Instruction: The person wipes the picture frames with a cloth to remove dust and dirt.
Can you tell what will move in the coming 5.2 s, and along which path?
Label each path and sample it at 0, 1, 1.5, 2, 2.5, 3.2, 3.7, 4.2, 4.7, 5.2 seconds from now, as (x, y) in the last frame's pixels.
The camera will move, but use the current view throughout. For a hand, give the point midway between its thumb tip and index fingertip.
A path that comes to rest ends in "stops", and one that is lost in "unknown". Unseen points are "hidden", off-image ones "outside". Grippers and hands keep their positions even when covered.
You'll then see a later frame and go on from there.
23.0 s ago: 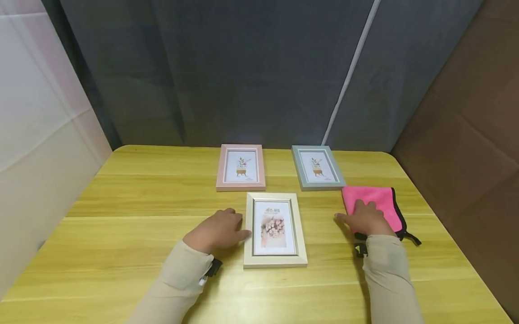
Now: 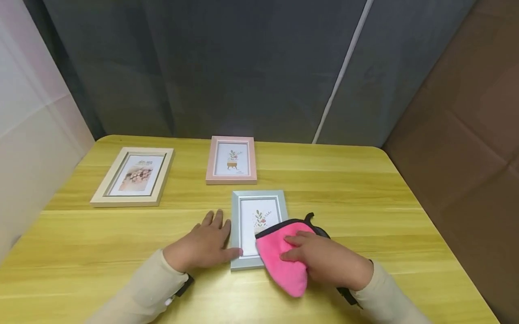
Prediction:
pink cloth with black trim: (287, 253) (281, 204) (284, 250) (279, 204) (283, 255) (277, 206) (285, 250) (275, 202) (281, 194) (258, 202)
right hand: (283, 253) (277, 206) (279, 251) (263, 211) (280, 251) (269, 210) (283, 248) (268, 204) (270, 195) (245, 207)

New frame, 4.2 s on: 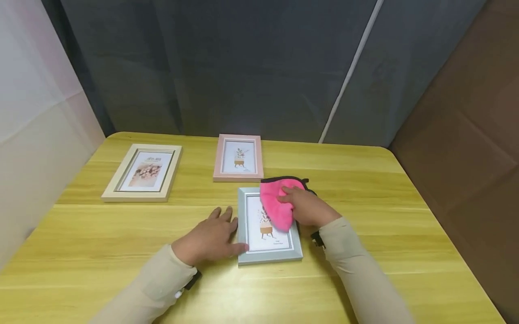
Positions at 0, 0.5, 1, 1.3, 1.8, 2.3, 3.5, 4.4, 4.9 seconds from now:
pink cloth with black trim: (281, 201) (287, 192) (264, 200) (291, 189) (262, 198) (275, 195) (278, 195) (287, 192) (266, 196)
right hand: (275, 202) (277, 193) (252, 204) (279, 191) (253, 201) (261, 200) (267, 197) (273, 194) (252, 202)

